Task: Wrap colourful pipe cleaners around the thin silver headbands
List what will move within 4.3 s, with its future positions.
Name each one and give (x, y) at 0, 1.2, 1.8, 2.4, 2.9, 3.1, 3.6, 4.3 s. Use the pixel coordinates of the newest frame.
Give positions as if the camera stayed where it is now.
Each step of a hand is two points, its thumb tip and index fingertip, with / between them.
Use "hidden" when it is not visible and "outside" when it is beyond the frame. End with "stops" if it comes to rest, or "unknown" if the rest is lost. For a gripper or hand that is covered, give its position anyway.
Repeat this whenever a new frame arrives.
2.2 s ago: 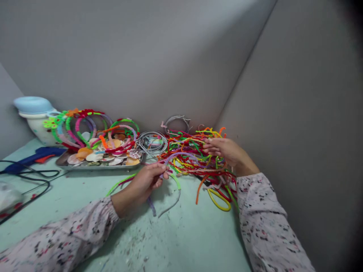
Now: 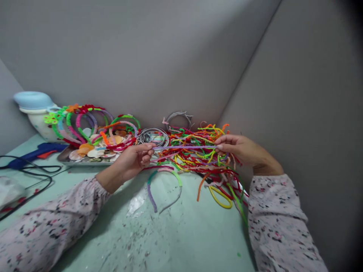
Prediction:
purple pipe cleaner: (185, 147) (191, 142) (182, 128) (185, 128) (192, 149) (189, 149) (190, 155) (195, 149)
left hand: (152, 149)/(154, 146) (153, 147)/(154, 140) (157, 152)/(159, 149) (162, 154)/(162, 152) (165, 159)/(165, 158) (165, 158)/(165, 157) (166, 157)/(165, 154) (168, 156)/(168, 165)
right hand: (217, 147)/(216, 145) (224, 135)/(226, 134) (228, 133)/(229, 131) (190, 154)/(184, 134) (191, 147)/(186, 136) (190, 151)/(181, 139) (185, 156)/(178, 149) (181, 152)/(177, 155)

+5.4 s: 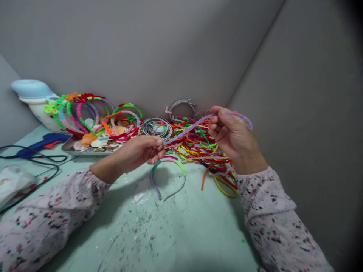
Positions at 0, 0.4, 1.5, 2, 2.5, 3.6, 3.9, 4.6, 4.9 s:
purple pipe cleaner: (205, 118) (200, 122) (210, 130) (209, 118) (202, 131) (211, 132) (197, 143) (170, 132) (147, 116)
left hand: (163, 142)/(160, 149) (164, 144)/(161, 150) (167, 144)/(162, 153) (167, 144)/(164, 153) (166, 142)/(161, 150) (168, 146)/(165, 155) (165, 145)/(161, 151) (162, 141)/(160, 147) (148, 126)/(149, 131)
right hand: (221, 110)/(211, 111) (237, 104)/(234, 105) (253, 112)/(249, 103) (260, 105)/(258, 97) (236, 114)/(232, 113) (255, 113)/(257, 105) (233, 126)/(227, 123) (230, 122)/(227, 123) (187, 137)/(184, 133)

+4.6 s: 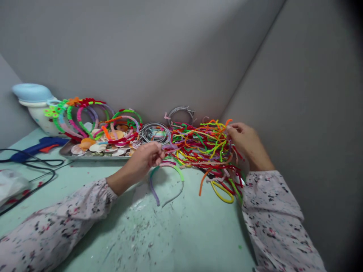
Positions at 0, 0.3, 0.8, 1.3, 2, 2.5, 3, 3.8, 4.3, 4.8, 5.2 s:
purple pipe cleaner: (170, 139) (148, 123) (153, 134) (155, 133) (156, 133) (166, 134) (188, 147) (178, 168) (178, 176) (148, 203) (156, 204)
left hand: (162, 147)/(160, 153) (149, 132)/(150, 138) (152, 135)/(153, 140) (153, 136)/(153, 141) (154, 137)/(155, 141) (164, 145)/(164, 152) (178, 178)/(177, 186) (163, 148)/(161, 152) (160, 145)/(158, 146) (174, 160)/(171, 161) (179, 169)/(177, 169)
right hand: (227, 129)/(224, 130) (186, 142)/(183, 139) (211, 120)/(209, 120) (227, 106)/(225, 106) (185, 151)/(181, 149) (187, 142)/(185, 142) (188, 159)/(185, 161) (180, 174)/(181, 182) (180, 184)/(185, 190) (184, 167)/(176, 175) (176, 175)/(175, 179)

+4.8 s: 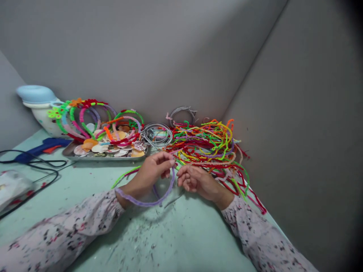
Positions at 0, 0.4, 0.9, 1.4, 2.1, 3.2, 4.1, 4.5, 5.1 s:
purple pipe cleaner: (151, 205) (158, 206) (158, 209) (155, 207) (159, 197) (213, 179) (225, 174) (219, 176) (220, 181)
partly wrapped multicolour headband: (157, 192) (157, 192) (157, 192) (157, 192) (157, 192) (175, 155) (182, 147) stops
left hand: (176, 161)/(174, 161) (182, 170)/(179, 170) (180, 169)/(177, 169) (175, 167)/(174, 173) (176, 164)/(171, 170) (179, 182)/(178, 182) (167, 157)/(166, 158) (172, 160)/(169, 166) (164, 156)/(162, 152)
right hand: (187, 167)/(179, 175) (178, 176)/(177, 179) (177, 177)/(179, 183) (175, 179)/(179, 183) (177, 180)/(173, 171) (192, 160)/(188, 166) (197, 161)/(196, 162) (195, 160)/(191, 163) (193, 162)/(189, 164)

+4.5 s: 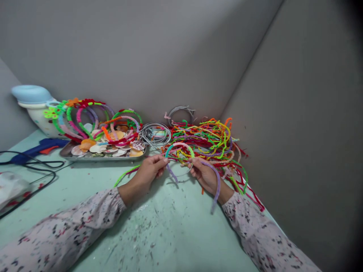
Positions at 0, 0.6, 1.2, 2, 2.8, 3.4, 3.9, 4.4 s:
purple pipe cleaner: (217, 175) (218, 179) (211, 182) (206, 184) (203, 191) (194, 198) (185, 198) (179, 196)
left hand: (170, 159)/(167, 166) (162, 155)/(160, 151) (176, 172)/(179, 166) (174, 169)/(176, 165) (173, 170)/(175, 164) (173, 169)/(177, 171) (174, 170)/(175, 165) (176, 172)/(179, 174)
right hand: (193, 159)/(190, 161) (191, 161)/(187, 163) (186, 166)/(180, 166) (183, 169)/(185, 166) (182, 167)/(186, 168) (180, 175)/(180, 171) (182, 174)/(183, 175) (184, 174)/(185, 176)

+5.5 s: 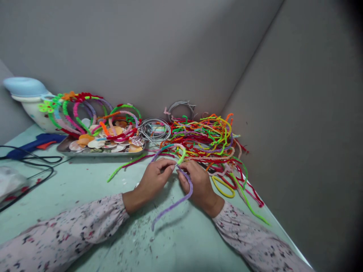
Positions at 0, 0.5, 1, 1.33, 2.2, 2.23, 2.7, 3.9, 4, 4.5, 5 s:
purple pipe cleaner: (183, 199) (182, 201) (183, 202) (184, 202) (168, 209) (168, 209) (165, 207) (156, 195) (156, 194) (155, 190) (165, 153)
partly wrapped multicolour headband: (176, 145) (177, 146) (177, 147) (177, 148) (179, 152) stops

